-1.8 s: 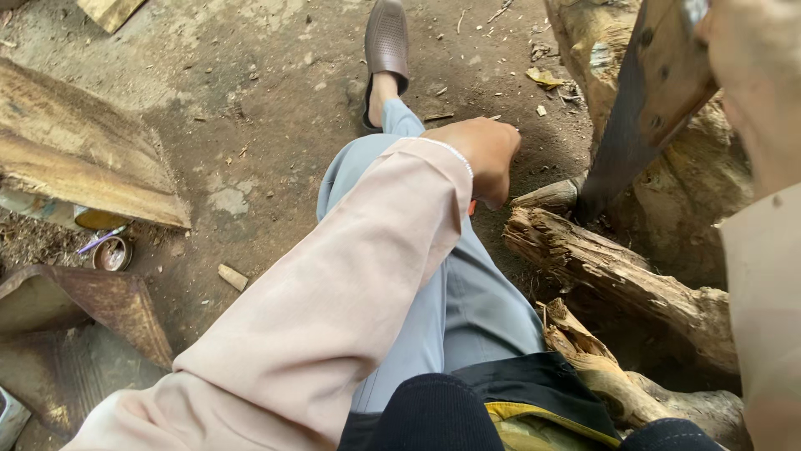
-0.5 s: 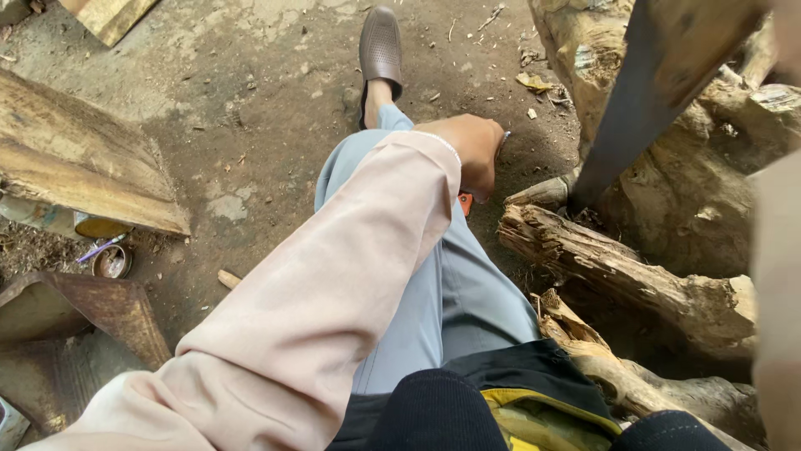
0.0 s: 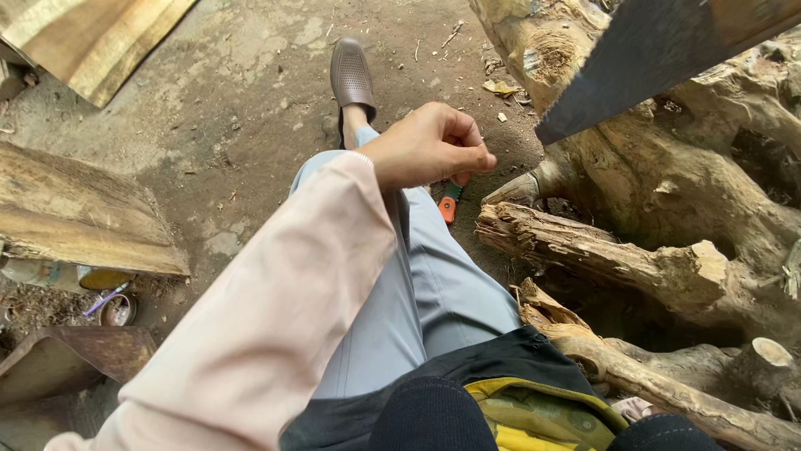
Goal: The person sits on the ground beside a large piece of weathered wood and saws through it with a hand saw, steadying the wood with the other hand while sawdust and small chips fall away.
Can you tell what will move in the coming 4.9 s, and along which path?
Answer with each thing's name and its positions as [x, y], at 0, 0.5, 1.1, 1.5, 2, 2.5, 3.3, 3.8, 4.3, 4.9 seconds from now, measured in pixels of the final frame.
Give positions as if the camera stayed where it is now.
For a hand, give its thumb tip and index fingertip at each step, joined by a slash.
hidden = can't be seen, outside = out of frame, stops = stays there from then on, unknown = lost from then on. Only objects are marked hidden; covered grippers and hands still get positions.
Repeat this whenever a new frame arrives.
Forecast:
hand saw with wooden handle: hidden [595, 72] [599, 220] [606, 244] [639, 240] [631, 223] [610, 218] [596, 206] [596, 206] [605, 208]
left hand: [491, 162]/[478, 170] [470, 62]/[554, 126] [624, 223]/[655, 277] [633, 316]/[662, 343] [662, 368]/[654, 371] [561, 293]/[552, 282] [546, 300]/[542, 284] stops

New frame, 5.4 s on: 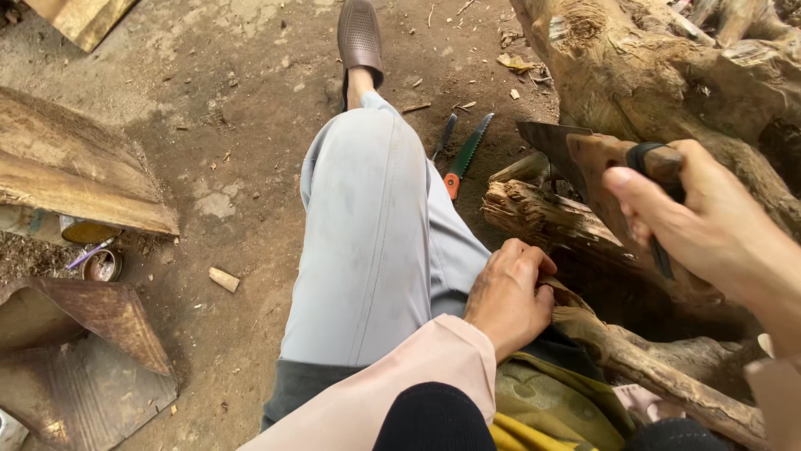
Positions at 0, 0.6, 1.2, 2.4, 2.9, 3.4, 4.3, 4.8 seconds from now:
hand saw with wooden handle: [591, 165] [620, 158] [604, 154] [614, 161] [626, 161] [628, 162] [625, 168] [602, 166]
right hand: [628, 186]/[643, 207] [650, 138]/[659, 165] [621, 139]/[638, 167] [628, 169]/[643, 180] [657, 156]/[640, 158] [651, 148]/[661, 173] [648, 158]/[668, 187] [626, 174]/[643, 182]

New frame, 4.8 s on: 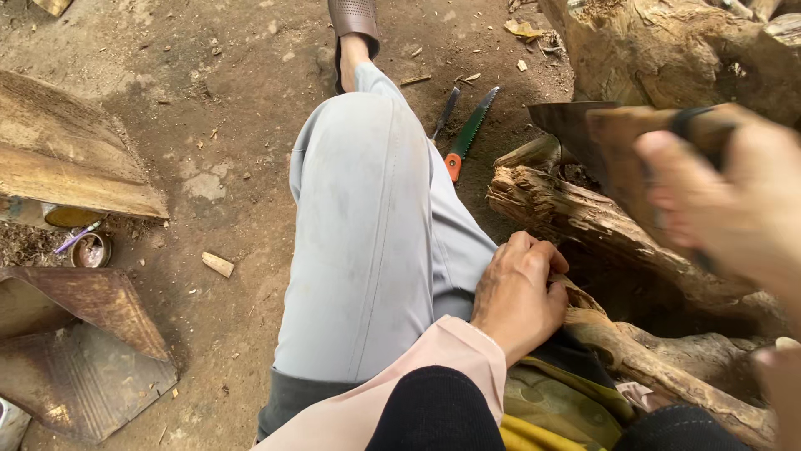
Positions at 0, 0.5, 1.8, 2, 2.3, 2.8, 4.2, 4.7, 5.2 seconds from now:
hand saw with wooden handle: [616, 148] [608, 145] [646, 152] [579, 130] [646, 154] [630, 152] [606, 154] [595, 146] [595, 151]
right hand: [641, 157]/[658, 165] [646, 156]/[659, 175] [665, 134]/[677, 167] [589, 138]/[610, 149] [701, 169]/[699, 194] [655, 171]/[663, 182] [617, 167]/[646, 179] [619, 174]/[637, 180] [610, 176]/[628, 185]

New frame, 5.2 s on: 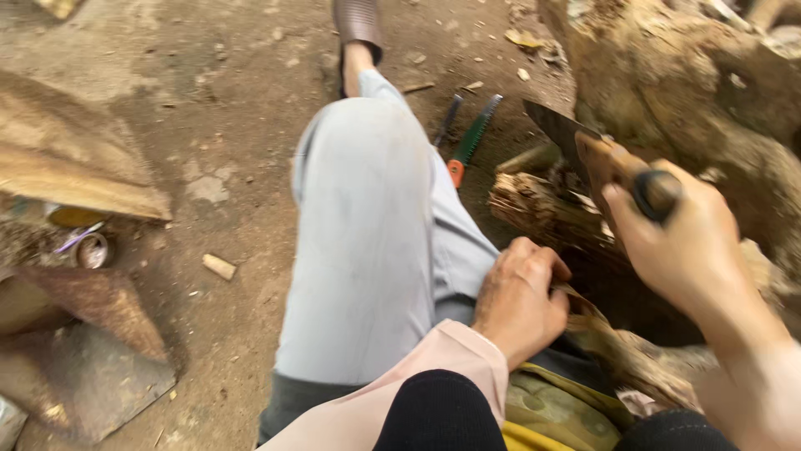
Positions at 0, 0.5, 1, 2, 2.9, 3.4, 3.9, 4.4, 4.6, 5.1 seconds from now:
hand saw with wooden handle: [595, 159] [594, 157] [589, 148] [580, 146] [614, 173] [581, 152] [582, 153] [586, 152] [586, 151] [582, 147]
left hand: [558, 292]/[560, 275] [558, 293]/[559, 275] [554, 288]/[555, 268] [552, 286]/[551, 269] [546, 289]/[547, 273] [544, 293]/[539, 281] [549, 290]/[537, 277] [553, 281]/[546, 271] [551, 279]/[547, 270] [548, 272]/[548, 266]
right hand: [610, 184]/[627, 193] [615, 183]/[629, 188] [616, 179]/[628, 182] [591, 164]/[608, 161] [636, 218]/[653, 235] [584, 185]/[594, 177] [582, 178]/[598, 179] [589, 173]/[625, 176] [593, 173]/[616, 186] [582, 169]/[603, 198]

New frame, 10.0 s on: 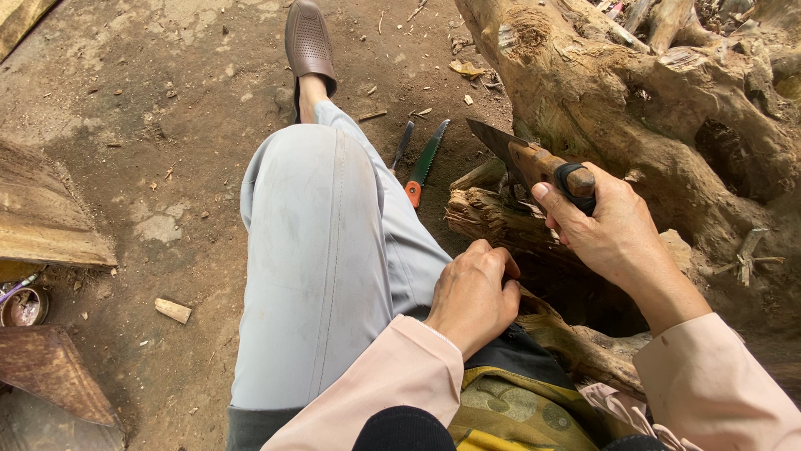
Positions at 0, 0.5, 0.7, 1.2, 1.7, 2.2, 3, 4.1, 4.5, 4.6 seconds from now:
hand saw with wooden handle: [527, 163] [527, 163] [534, 163] [526, 157] [525, 151] [535, 160] [590, 195] [599, 196] [586, 183] [603, 193]
left hand: [512, 283]/[510, 275] [512, 283]/[509, 276] [514, 284]/[511, 275] [518, 284]/[515, 276] [525, 288]/[518, 280] [525, 287]/[521, 281] [526, 287]/[521, 277] [528, 278]/[524, 270] stops
right hand: [538, 189]/[552, 200] [539, 192]/[557, 198] [548, 187]/[565, 192] [533, 171]/[549, 175] [541, 171]/[557, 181] [556, 182]/[568, 187] [612, 219]/[627, 233] [629, 221]/[642, 235] [602, 201]/[623, 225] [617, 213]/[634, 234]

